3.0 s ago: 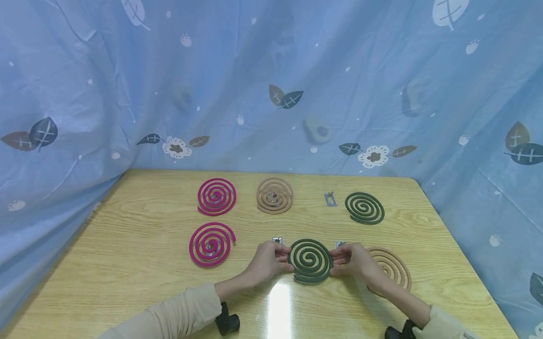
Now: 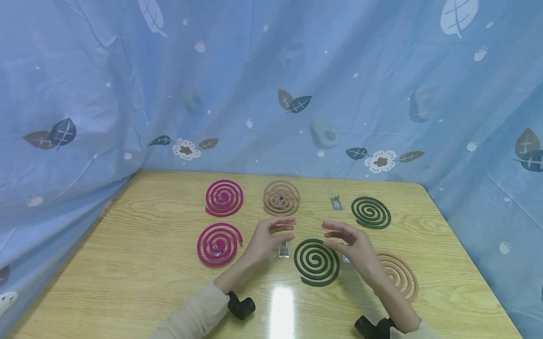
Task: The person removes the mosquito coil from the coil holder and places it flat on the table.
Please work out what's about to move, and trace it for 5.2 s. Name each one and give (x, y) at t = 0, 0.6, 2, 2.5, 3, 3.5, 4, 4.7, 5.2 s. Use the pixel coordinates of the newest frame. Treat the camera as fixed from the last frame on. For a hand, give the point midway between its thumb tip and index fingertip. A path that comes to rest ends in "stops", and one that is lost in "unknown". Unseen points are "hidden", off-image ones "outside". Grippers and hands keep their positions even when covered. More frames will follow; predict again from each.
tan mosquito coil: (281, 199) (281, 199) (281, 199) (281, 198) (280, 197) (282, 197) (286, 198) (292, 199) (296, 199)
left hand: (296, 229) (280, 199) (266, 191) (267, 193) (266, 193) (269, 191) (273, 194) (278, 197) (282, 199)
right hand: (326, 233) (307, 212) (304, 200) (300, 199) (298, 198) (301, 197) (306, 198) (311, 201) (317, 203)

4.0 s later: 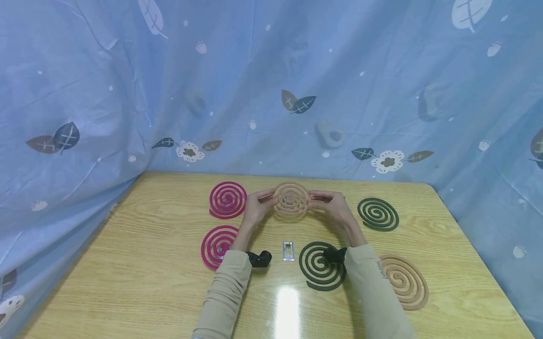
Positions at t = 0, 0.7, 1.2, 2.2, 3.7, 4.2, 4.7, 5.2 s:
tan mosquito coil: (290, 201) (297, 201) (301, 202) (310, 207) (317, 217) stops
left hand: (277, 196) (282, 199) (286, 201) (296, 204) (303, 214) stops
right hand: (310, 200) (316, 203) (322, 205) (332, 209) (340, 217) stops

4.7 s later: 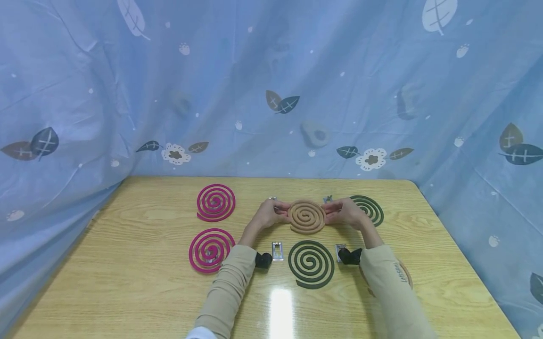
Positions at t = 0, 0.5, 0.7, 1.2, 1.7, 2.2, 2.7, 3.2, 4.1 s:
left hand: (293, 214) (292, 212) (292, 211) (292, 209) (292, 209) (292, 209) (293, 207) (297, 207) (233, 242)
right hand: (326, 215) (325, 214) (325, 213) (325, 212) (324, 213) (324, 212) (330, 209) (325, 205) (287, 238)

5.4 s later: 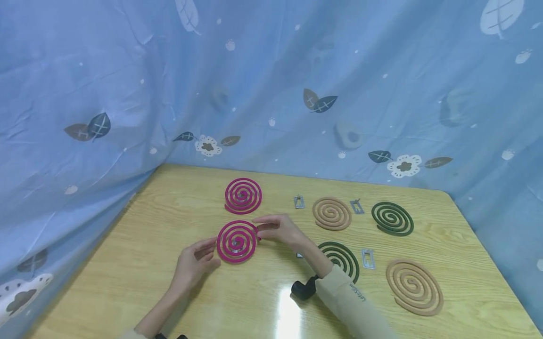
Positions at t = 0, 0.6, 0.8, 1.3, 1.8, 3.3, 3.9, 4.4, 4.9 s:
magenta mosquito coil: (238, 242) (237, 241) (237, 238) (238, 236) (239, 239) (260, 245) (263, 252) (266, 253) (269, 254)
left hand: (218, 251) (222, 249) (222, 246) (218, 243) (222, 241) (245, 245) (247, 250) (252, 249) (253, 251)
right hand: (256, 229) (256, 230) (256, 227) (256, 229) (256, 235) (279, 248) (283, 256) (286, 255) (290, 258)

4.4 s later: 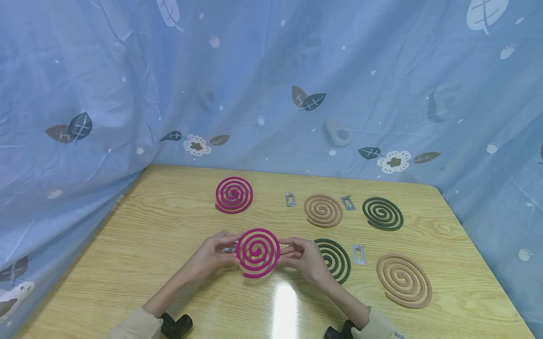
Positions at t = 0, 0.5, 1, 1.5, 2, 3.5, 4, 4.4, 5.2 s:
right hand: (278, 254) (282, 257) (285, 262) (286, 264) (286, 261) (286, 259) (286, 259) (286, 260) (289, 246)

